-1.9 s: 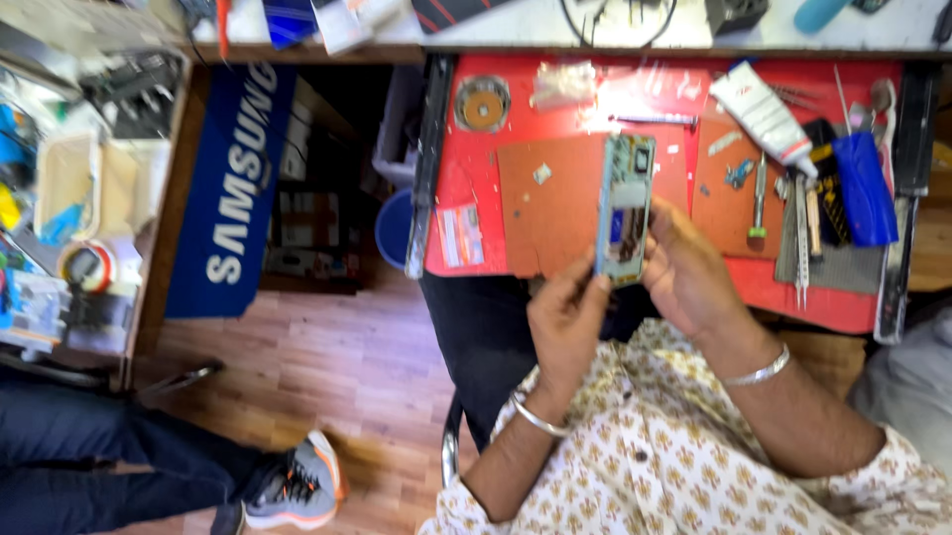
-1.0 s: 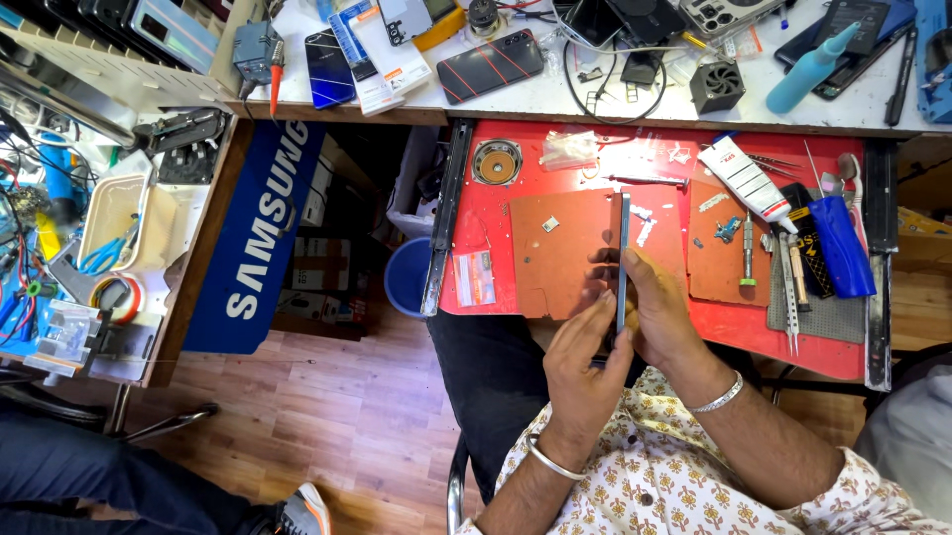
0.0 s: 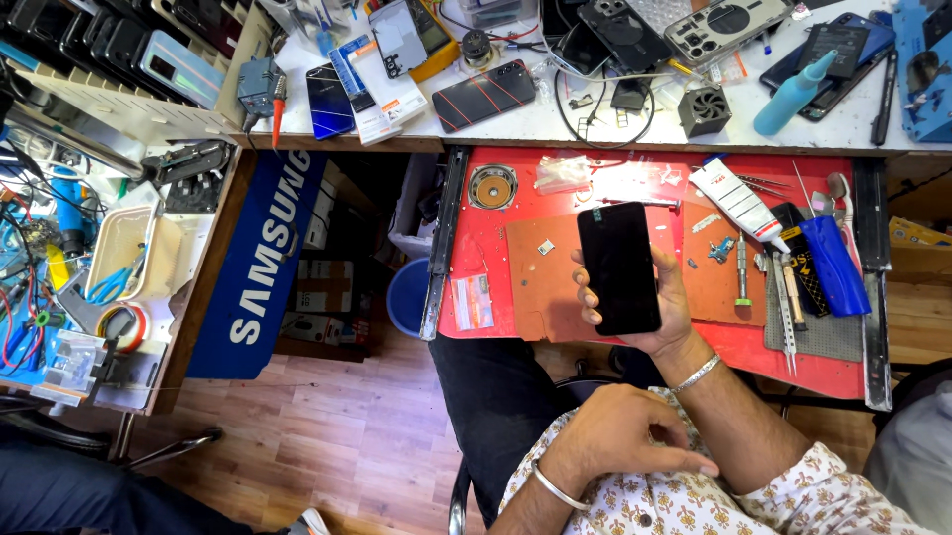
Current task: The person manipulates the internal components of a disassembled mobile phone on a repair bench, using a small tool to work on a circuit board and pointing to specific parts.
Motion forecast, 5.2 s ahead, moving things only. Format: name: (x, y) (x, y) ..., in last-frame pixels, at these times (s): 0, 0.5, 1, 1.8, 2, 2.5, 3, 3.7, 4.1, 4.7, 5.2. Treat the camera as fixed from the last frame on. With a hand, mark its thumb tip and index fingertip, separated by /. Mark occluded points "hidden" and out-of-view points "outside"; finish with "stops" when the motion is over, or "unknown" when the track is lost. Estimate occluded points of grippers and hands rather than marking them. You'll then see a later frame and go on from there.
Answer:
left hand: (704, 477)/(665, 458) (704, 483)/(686, 424) (701, 477)/(684, 427) (700, 483)/(707, 373) (703, 493)/(714, 397) (702, 458)/(669, 360) outside/(505, 526) (698, 467)/(673, 422) (704, 458)/(670, 430) (656, 411)/(624, 315) (651, 401)/(615, 308)

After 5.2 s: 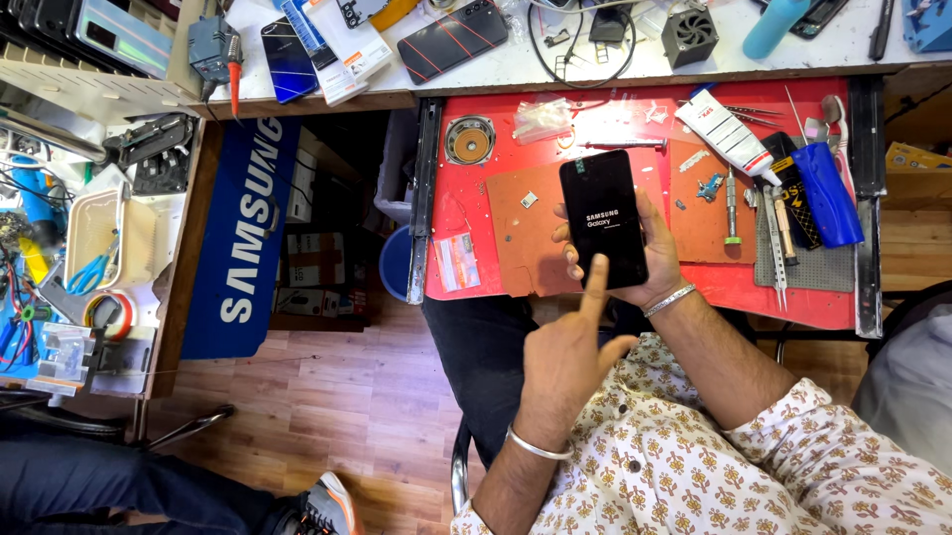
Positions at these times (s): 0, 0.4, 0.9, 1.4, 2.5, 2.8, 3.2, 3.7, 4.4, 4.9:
left hand: (638, 348)/(597, 257) (661, 370)/(642, 278) (643, 355)/(606, 262) (641, 348)/(587, 260) (647, 391)/(619, 365) (645, 389)/(620, 352) stops

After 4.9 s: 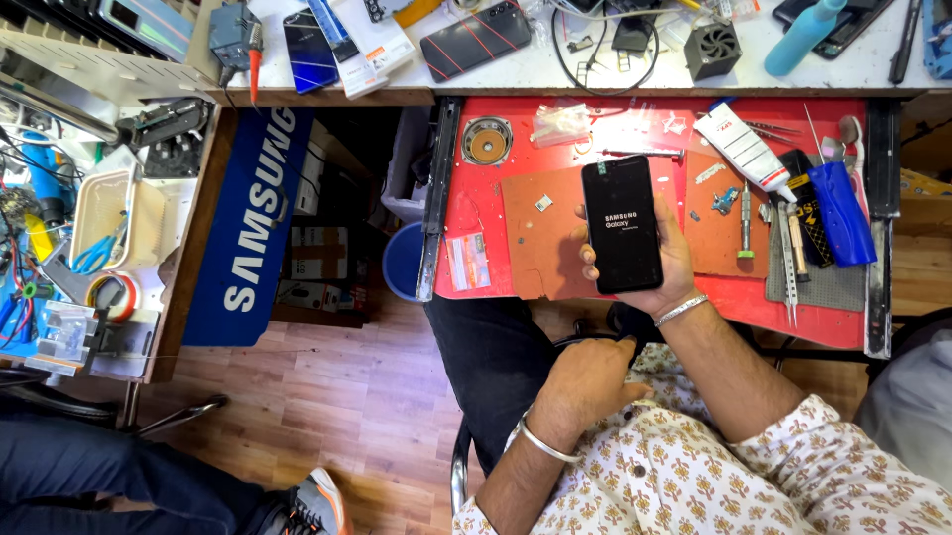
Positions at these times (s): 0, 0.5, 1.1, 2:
Samsung smartphone with back cover removed: (622, 224) (629, 225) (631, 224) (611, 241)
left hand: (645, 395)/(623, 354) (637, 378)/(611, 346) (632, 383)/(608, 352) (558, 246)/(552, 224)
right hand: (664, 194)/(592, 198) (662, 195)/(595, 219) (657, 197)/(605, 223) (651, 205)/(578, 237)

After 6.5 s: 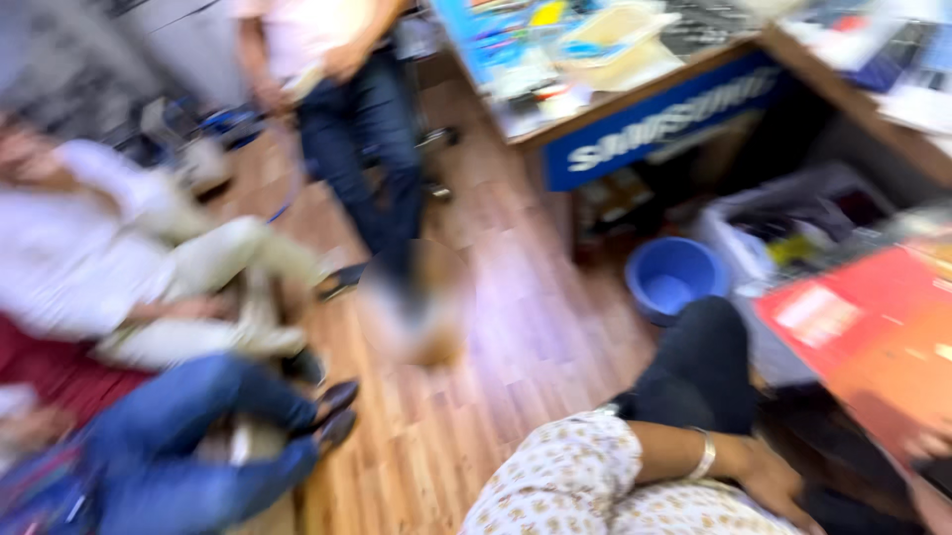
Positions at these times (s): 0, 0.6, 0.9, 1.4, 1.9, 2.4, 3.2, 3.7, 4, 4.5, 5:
left hand: outside/(760, 500) outside outside outside/(743, 533) outside outside/(752, 534) outside outside outside/(753, 532) outside (924, 518)/(893, 471)
right hand: outside/(941, 434) outside outside outside outside outside outside outside outside outside outside

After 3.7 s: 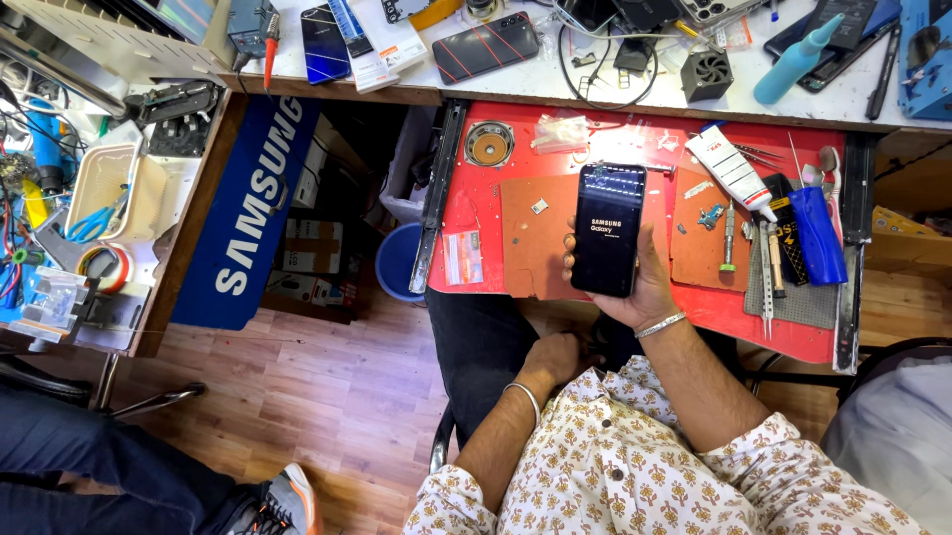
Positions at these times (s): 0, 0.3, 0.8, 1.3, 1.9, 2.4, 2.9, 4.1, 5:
Samsung smartphone with back cover removed: (607, 230) (609, 231) (588, 240) (597, 258) stops
copper-handled craft knife with black cap: (776, 260) (776, 260) (776, 260) (776, 260) (776, 260) (776, 260) (776, 260) (751, 275) (580, 155)
left hand: (603, 361)/(581, 361) (604, 361)/(575, 357) (602, 370)/(582, 364) (545, 298)/(516, 292) (495, 271)/(478, 245) (505, 276)/(495, 258) (527, 280)/(521, 268) (706, 305)/(700, 286) (573, 295)/(571, 284)
right hand: (656, 227)/(576, 222) (651, 238)/(577, 223) (588, 272)/(607, 207) (602, 261)/(631, 239) (597, 300)/(593, 233) (643, 278)/(654, 235) (772, 268)/(785, 249) (764, 282)/(766, 266) (581, 158)/(590, 143)

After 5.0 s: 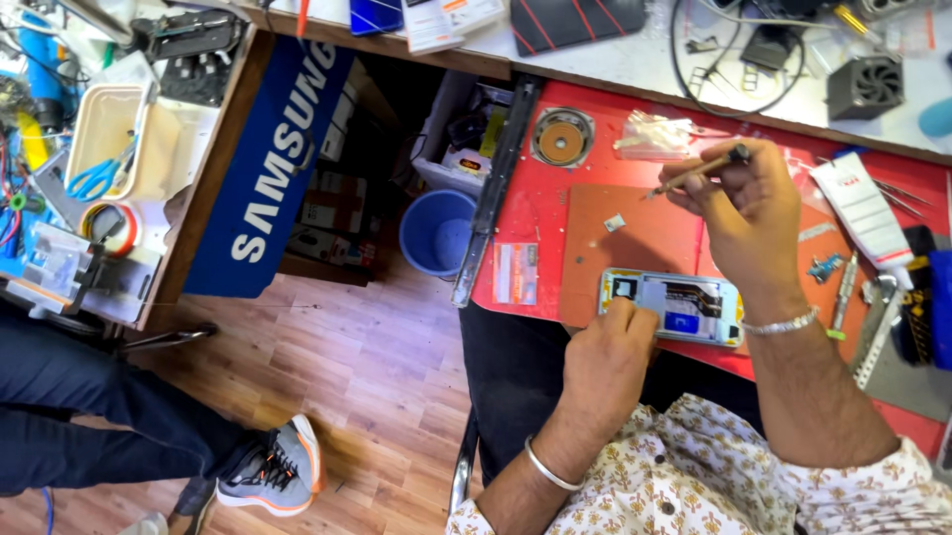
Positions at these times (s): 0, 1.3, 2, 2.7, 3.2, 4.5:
copper-handled craft knife with black cap: (696, 171) (716, 264) (718, 270) (720, 259) (677, 261) hidden
left hand: (646, 337)/(648, 325) (648, 299)/(640, 284) (643, 303)/(638, 294) (633, 301)/(614, 274) (645, 312)/(631, 284) (646, 315)/(626, 282)
right hand: (695, 174)/(712, 156) (718, 266)/(731, 243) (716, 275)/(730, 250) (709, 263)/(736, 232) (674, 269)/(683, 224) (658, 280)/(644, 248)

